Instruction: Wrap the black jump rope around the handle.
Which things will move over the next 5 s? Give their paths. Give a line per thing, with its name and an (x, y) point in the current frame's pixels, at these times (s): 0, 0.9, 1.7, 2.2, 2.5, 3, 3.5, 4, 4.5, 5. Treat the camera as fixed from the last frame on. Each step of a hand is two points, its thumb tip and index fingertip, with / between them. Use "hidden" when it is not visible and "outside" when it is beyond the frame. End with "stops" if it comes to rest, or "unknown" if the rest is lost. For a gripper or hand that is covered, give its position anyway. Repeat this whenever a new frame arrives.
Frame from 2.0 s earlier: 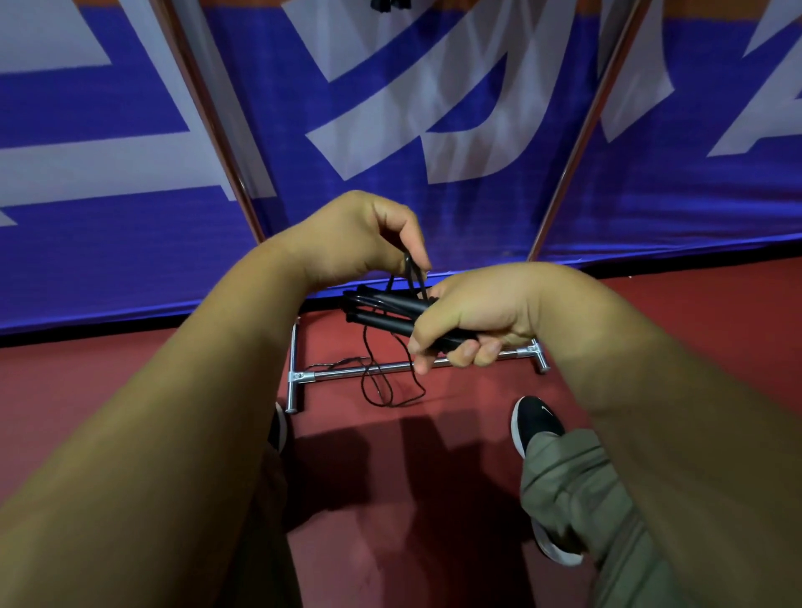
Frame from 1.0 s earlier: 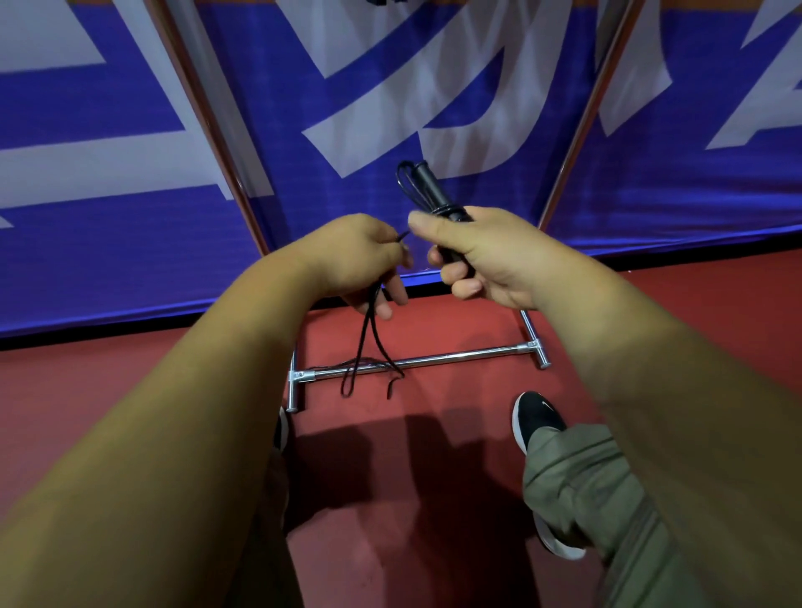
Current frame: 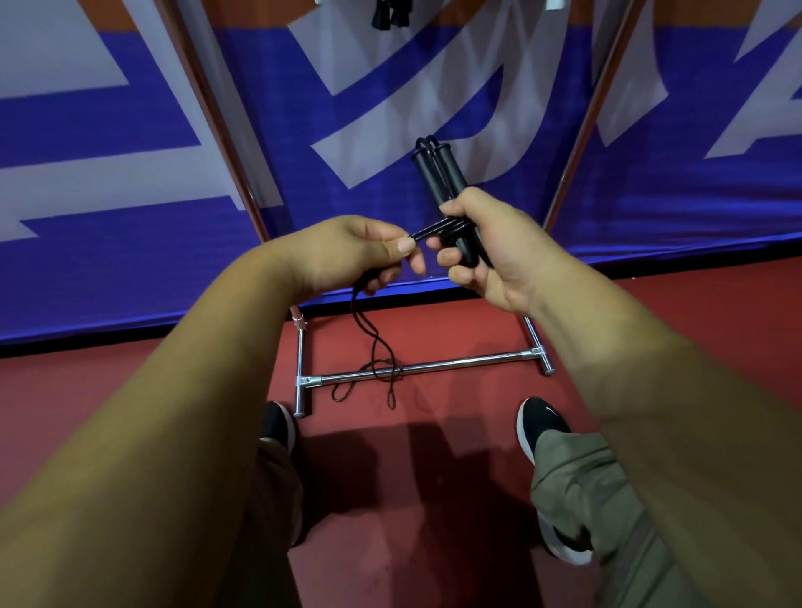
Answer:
black jump rope: (455, 213) (421, 310) (450, 249) (448, 242) (456, 223) (461, 196) (459, 191) (460, 173) (454, 187) (454, 196)
left hand: (413, 242)/(421, 271) (396, 286)/(409, 275) (423, 271)/(419, 292) (411, 259)/(391, 270) (424, 220)/(419, 245) (413, 183)/(432, 207) (409, 165)/(424, 172) (400, 260)/(394, 262) (356, 140)/(364, 138) (412, 293)/(430, 272)
right hand: (443, 213)/(442, 227) (419, 326)/(402, 341) (446, 274)/(449, 281) (432, 267)/(447, 265) (455, 175)/(439, 234) (454, 162)/(441, 203) (450, 161)/(441, 187) (456, 147)/(448, 172) (451, 158)/(444, 190) (447, 169)/(447, 194)

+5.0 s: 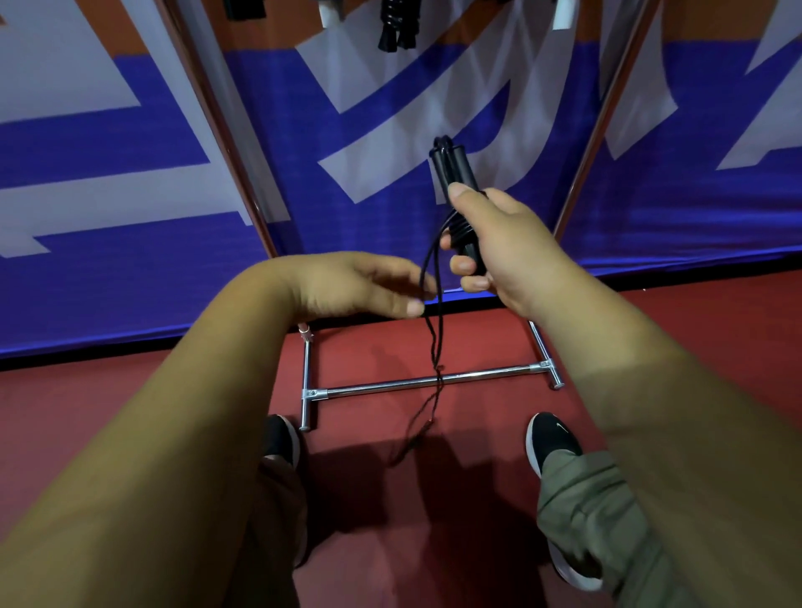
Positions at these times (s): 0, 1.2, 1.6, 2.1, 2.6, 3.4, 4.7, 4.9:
black jump rope: (461, 216) (433, 249) (426, 333) (435, 274) (447, 258) (464, 241) (430, 334) (442, 322)
left hand: (418, 314)/(437, 292) (403, 269)/(409, 278) (402, 272)/(412, 265) (399, 295)/(408, 272) (429, 243)/(418, 274) (421, 229)/(415, 249) (413, 278)/(426, 270) (406, 288)/(427, 276)
right hand: (454, 189)/(454, 214) (423, 232)/(421, 258) (408, 330)/(410, 351) (436, 294)/(440, 301) (439, 207)/(429, 253) (454, 206)/(454, 235) (404, 322)/(408, 352) (412, 301)/(429, 324)

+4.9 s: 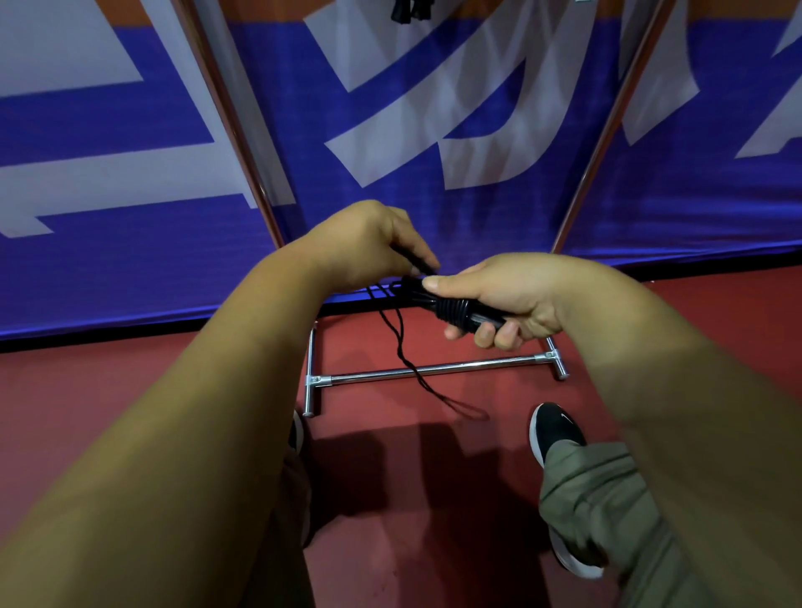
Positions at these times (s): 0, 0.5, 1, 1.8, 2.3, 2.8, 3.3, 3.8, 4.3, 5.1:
black jump rope: (451, 308) (456, 270) (464, 249) (464, 238) (469, 234) (472, 237) (468, 246) (463, 241) (449, 309) (445, 273)
left hand: (415, 273)/(437, 260) (430, 265)/(419, 238) (420, 253)/(439, 261) (454, 217)/(442, 218) (498, 293)/(478, 228) (495, 286)/(470, 249) (433, 236)/(428, 275) (419, 256)/(425, 276) (408, 276)/(432, 271) (417, 302)/(412, 284)
right hand: (421, 286)/(437, 310) (445, 231)/(439, 264) (456, 209)/(443, 246) (449, 199)/(438, 227) (473, 197)/(447, 223) (473, 203)/(448, 224) (454, 209)/(439, 240) (445, 215)/(442, 241) (423, 297)/(410, 327) (441, 280)/(449, 289)

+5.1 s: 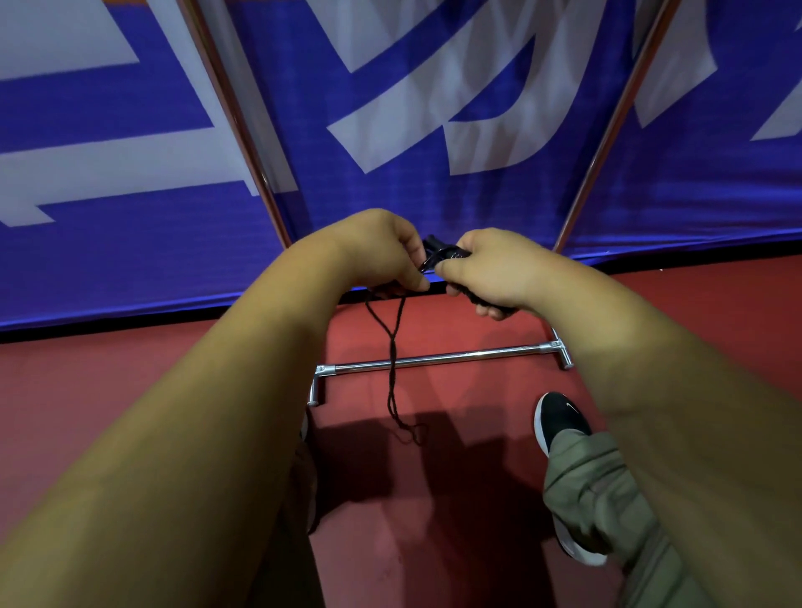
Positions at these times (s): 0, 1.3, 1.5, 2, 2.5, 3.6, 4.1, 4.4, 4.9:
black jump rope: (451, 259) (471, 233) (461, 244) (450, 305) (469, 274) (477, 243) (488, 235) (487, 225) (456, 272)
left hand: (422, 290)/(416, 271) (433, 235)/(438, 249) (433, 256)/(430, 260) (416, 262)/(426, 246) (428, 266)/(419, 243) (426, 204)/(427, 222) (428, 202)/(436, 217) (428, 217)/(437, 237) (406, 267)/(403, 274)
right hand: (446, 267)/(455, 276) (456, 200)/(450, 220) (440, 212)/(431, 234) (416, 286)/(400, 311) (446, 227)/(453, 261) (465, 192)/(461, 220) (479, 190)/(475, 216) (479, 180)/(464, 218) (422, 233)/(416, 277)

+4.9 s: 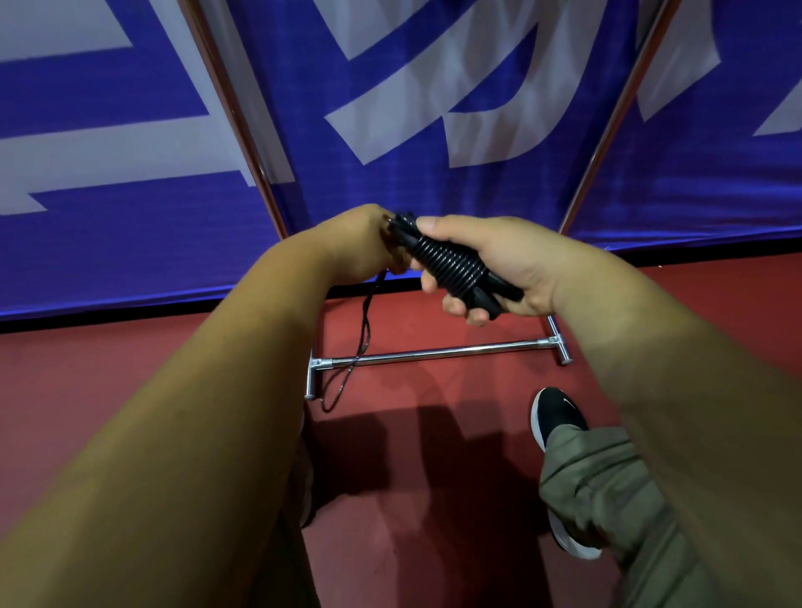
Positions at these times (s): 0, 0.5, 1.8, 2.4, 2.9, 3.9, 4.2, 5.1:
black jump rope: (454, 265) (452, 310) (470, 240) (469, 245) (462, 272) (467, 305) (475, 277) (463, 248)
left hand: (404, 259)/(400, 266) (410, 255)/(430, 248) (431, 206)/(421, 209) (418, 252)/(413, 242) (398, 248)/(415, 255) (406, 259)/(431, 250) (446, 226)/(427, 254) (440, 216)/(416, 244)
right hand: (419, 224)/(413, 269) (407, 286)/(420, 305) (454, 188)/(447, 214) (440, 191)/(441, 222) (418, 229)/(412, 282) (426, 285)/(446, 296) (451, 247)/(440, 260) (454, 184)/(446, 215)

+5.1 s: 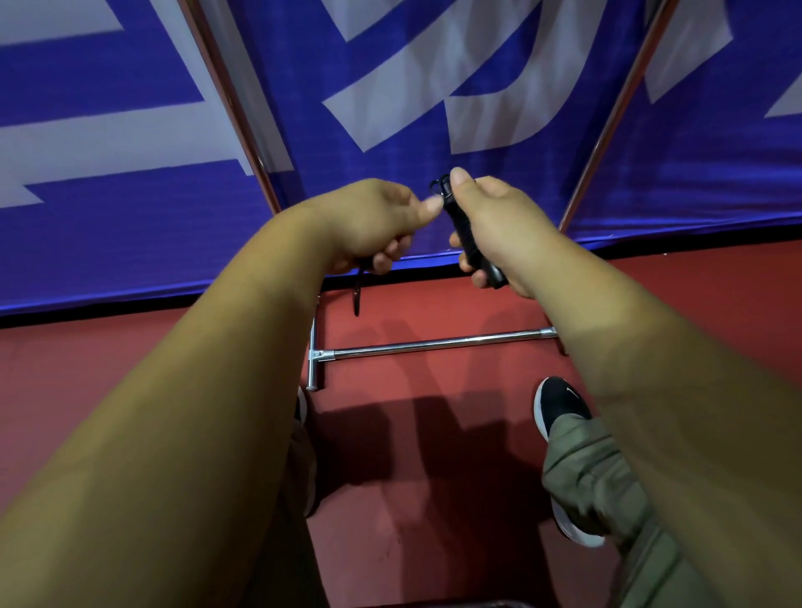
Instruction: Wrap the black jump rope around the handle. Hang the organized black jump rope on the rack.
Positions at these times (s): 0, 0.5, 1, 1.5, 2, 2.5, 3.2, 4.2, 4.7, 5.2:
black jump rope: (466, 234) (468, 227) (461, 238) (457, 276) (458, 302) (461, 269) (461, 250) (453, 258) (455, 257) (459, 262)
left hand: (442, 202)/(418, 231) (415, 240)/(411, 229) (430, 246)/(414, 251) (397, 250)/(413, 251) (403, 261)/(428, 253) (409, 224)/(432, 198) (438, 209)/(450, 168) (417, 225)/(420, 226) (422, 210)/(423, 216) (418, 222)/(421, 228)
right hand: (457, 168)/(448, 201) (448, 170)/(448, 206) (434, 188)/(430, 234) (413, 231)/(401, 295) (404, 270)/(429, 318) (437, 212)/(435, 264) (476, 158)/(426, 238) (441, 191)/(435, 244) (445, 194)/(440, 232) (442, 199)/(439, 235)

